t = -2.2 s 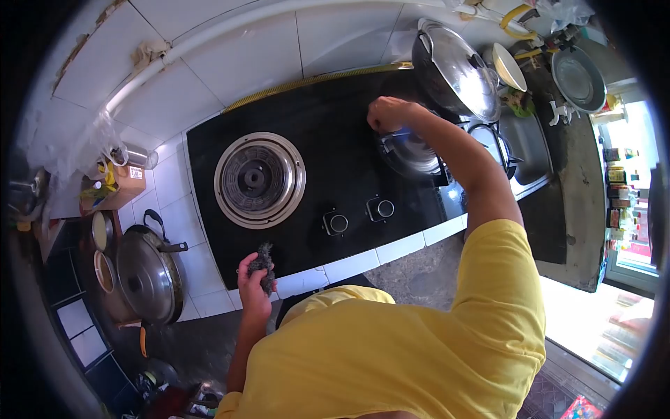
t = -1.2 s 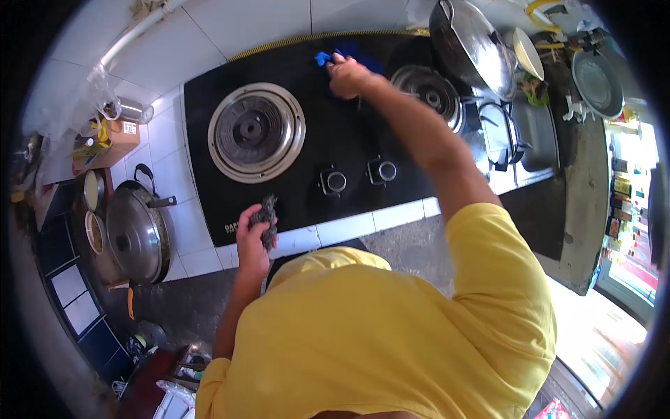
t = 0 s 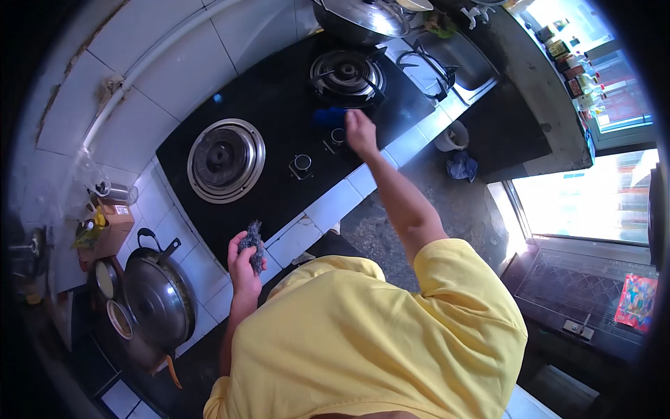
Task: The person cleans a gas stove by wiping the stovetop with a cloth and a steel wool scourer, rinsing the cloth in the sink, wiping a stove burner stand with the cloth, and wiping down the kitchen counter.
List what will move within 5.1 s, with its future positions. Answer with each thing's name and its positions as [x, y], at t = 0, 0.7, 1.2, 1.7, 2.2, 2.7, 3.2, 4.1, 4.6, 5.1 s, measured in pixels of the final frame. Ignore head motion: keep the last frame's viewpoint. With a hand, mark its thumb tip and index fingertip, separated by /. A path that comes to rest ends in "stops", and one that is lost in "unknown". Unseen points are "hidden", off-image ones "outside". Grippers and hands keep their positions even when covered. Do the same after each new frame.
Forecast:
blue cleaning cloth: [332, 116] [362, 134] [394, 76] [426, 118] [329, 175] [447, 115] [506, 138] [464, 58] [459, 45] [449, 44]
steel wool scourer: [252, 246] [257, 246] [276, 238] [293, 236] [296, 240] [363, 201] [468, 66] hidden hidden hidden
left hand: [252, 248]/[246, 233] [256, 248]/[250, 232] [275, 239]/[265, 226] [294, 235]/[282, 225] [296, 240]/[285, 228] [366, 196]/[355, 182] [472, 66]/[463, 60] [466, 50]/[464, 52] [460, 37]/[456, 32] [452, 36]/[443, 33]
right hand: [349, 117]/[347, 113] [357, 155]/[355, 139] [391, 88]/[390, 76] [427, 117]/[425, 120] [339, 189]/[321, 186] [456, 122]/[449, 115] [514, 123]/[512, 124] [481, 42]/[477, 44] [472, 9]/[462, 11] [449, 35]/[442, 37]

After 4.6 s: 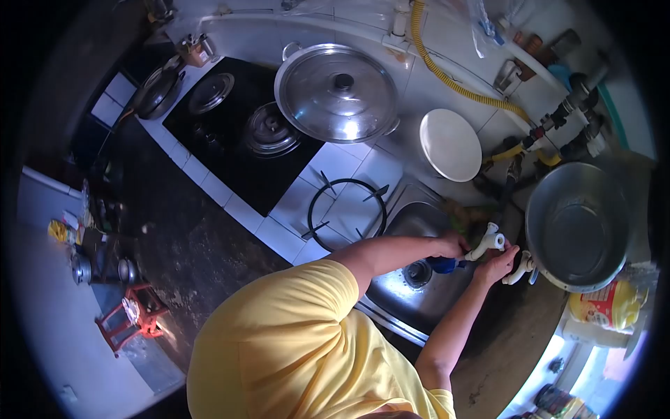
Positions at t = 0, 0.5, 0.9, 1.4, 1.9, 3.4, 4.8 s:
blue cleaning cloth: [444, 263] [442, 251] [453, 249] [440, 272] [436, 268] [419, 276] [419, 265]
left hand: [460, 259]/[467, 253] [451, 246]/[455, 235] [447, 240]/[451, 252] [450, 256]/[449, 261] [437, 256]/[443, 265] [429, 257]/[429, 265] [426, 255]/[429, 266]
right hand: [514, 248]/[503, 238] [460, 247]/[455, 242] [446, 242]/[445, 248] [458, 255]/[458, 253] [434, 274]/[445, 269] [438, 270]/[428, 262] [424, 264]/[423, 268]

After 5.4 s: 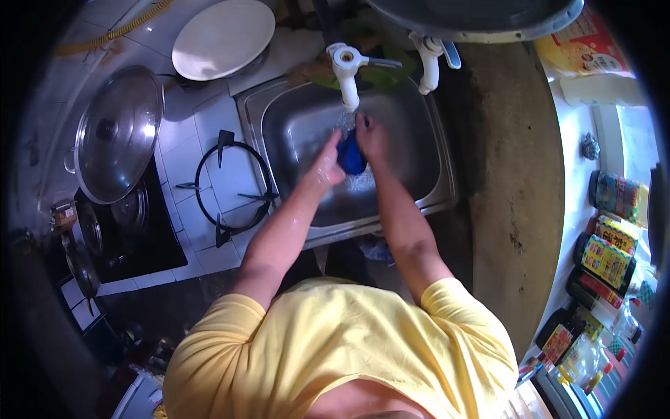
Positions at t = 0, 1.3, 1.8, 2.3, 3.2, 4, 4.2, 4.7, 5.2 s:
blue cleaning cloth: [351, 153] [340, 150] [345, 147] [329, 165] [348, 162] [348, 132] [346, 131] [334, 136] [333, 142]
left hand: [335, 131]/[351, 138] [339, 116]/[345, 124] [331, 151]/[329, 128] [313, 138]/[341, 143] [348, 156]/[357, 136] [314, 128]/[308, 120] [299, 105]/[295, 107] [317, 113]/[334, 123] [322, 124]/[335, 129]
right hand: [360, 116]/[359, 125] [343, 120]/[332, 127] [362, 125]/[364, 137] [339, 184]/[340, 188] [348, 146]/[346, 138] [387, 111]/[384, 117] [383, 107]/[394, 108] [323, 134]/[320, 133] [326, 135]/[337, 137]

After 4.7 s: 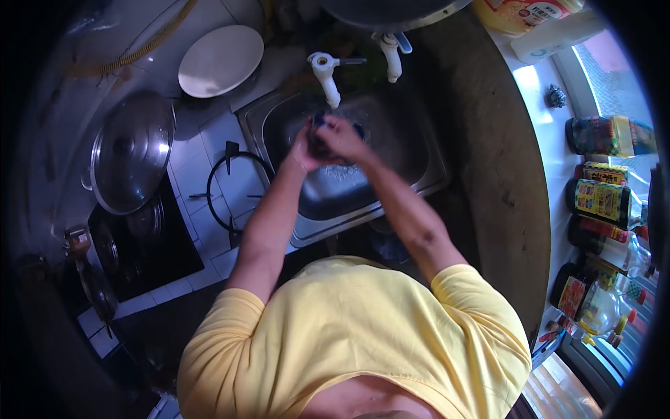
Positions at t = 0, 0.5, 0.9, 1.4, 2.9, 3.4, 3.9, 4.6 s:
blue cleaning cloth: [327, 134] [326, 139] [327, 144] [326, 149] [333, 138] stops
left hand: [310, 117]/[326, 124] [314, 125]/[326, 128] [317, 130]/[329, 137] [320, 127]/[339, 133] [321, 121]/[328, 128] [325, 130]/[327, 132] [333, 141]/[333, 130] [327, 121]/[325, 119]
right hand: [316, 131]/[313, 131] [318, 132]/[329, 133] [315, 141]/[324, 138] [316, 156]/[325, 137] [323, 143]/[338, 129] [342, 116]/[341, 126] [341, 138]/[340, 124] [334, 145]/[336, 140]

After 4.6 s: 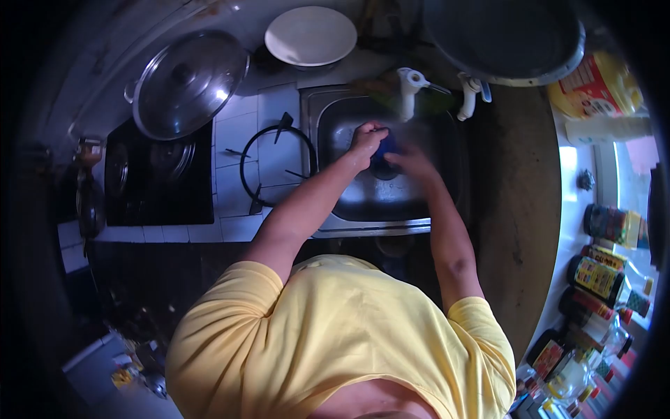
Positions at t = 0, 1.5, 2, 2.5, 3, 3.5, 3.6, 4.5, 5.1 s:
blue cleaning cloth: [384, 150] [383, 177] [375, 167] [351, 163] [373, 184] [357, 181] [354, 180] [334, 177] [349, 181]
left hand: [386, 131]/[385, 129] [393, 173]/[373, 135] [379, 164]/[382, 164] [355, 160]/[360, 163] [380, 187]/[389, 186] [379, 171]/[376, 164] [370, 181]/[364, 174] [330, 152]/[345, 157] [338, 189]/[334, 146]
right hand: [386, 155]/[387, 151] [385, 153]/[386, 142] [386, 123]/[375, 128] [416, 125]/[421, 106] [372, 155]/[371, 123] [371, 125]/[368, 123] [376, 131]/[373, 130] [354, 179]/[358, 162] [350, 172]/[347, 160]

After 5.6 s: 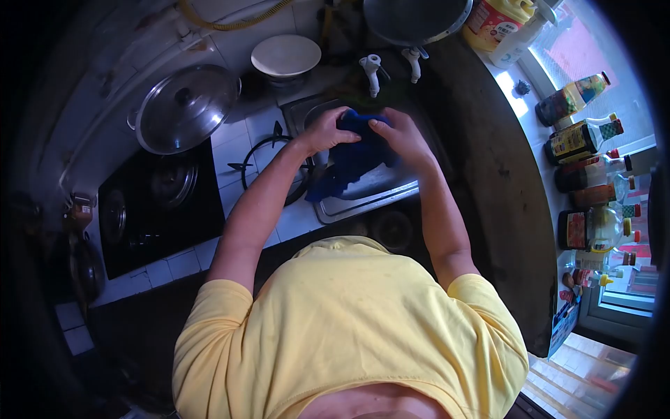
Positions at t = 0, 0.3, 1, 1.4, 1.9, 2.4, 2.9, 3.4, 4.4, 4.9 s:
blue cleaning cloth: [353, 153] [371, 143] [353, 184] [287, 151] [277, 150] [301, 206] [280, 202] [324, 182] [342, 163] [318, 176]
black ring burner stand: [275, 171] [275, 171] [276, 171] [276, 174] [287, 168] [278, 187] [261, 189] [283, 185] [264, 196] [266, 196]
left hand: [360, 134]/[359, 123] [370, 123]/[378, 113] [300, 188]/[292, 192] [266, 156]/[277, 172] [273, 171]/[285, 181] [231, 187]/[257, 192] [214, 180]/[229, 172] [215, 188]/[225, 197] [247, 177]/[241, 196] [275, 217]/[247, 164]
right hand: [371, 120]/[375, 126] [383, 124]/[375, 130] [338, 187]/[342, 182] [282, 159]/[285, 156] [267, 154]/[272, 155] [294, 212]/[285, 209] [293, 202]/[283, 207] [323, 177]/[313, 184] [337, 156]/[338, 159] [316, 181]/[316, 181]

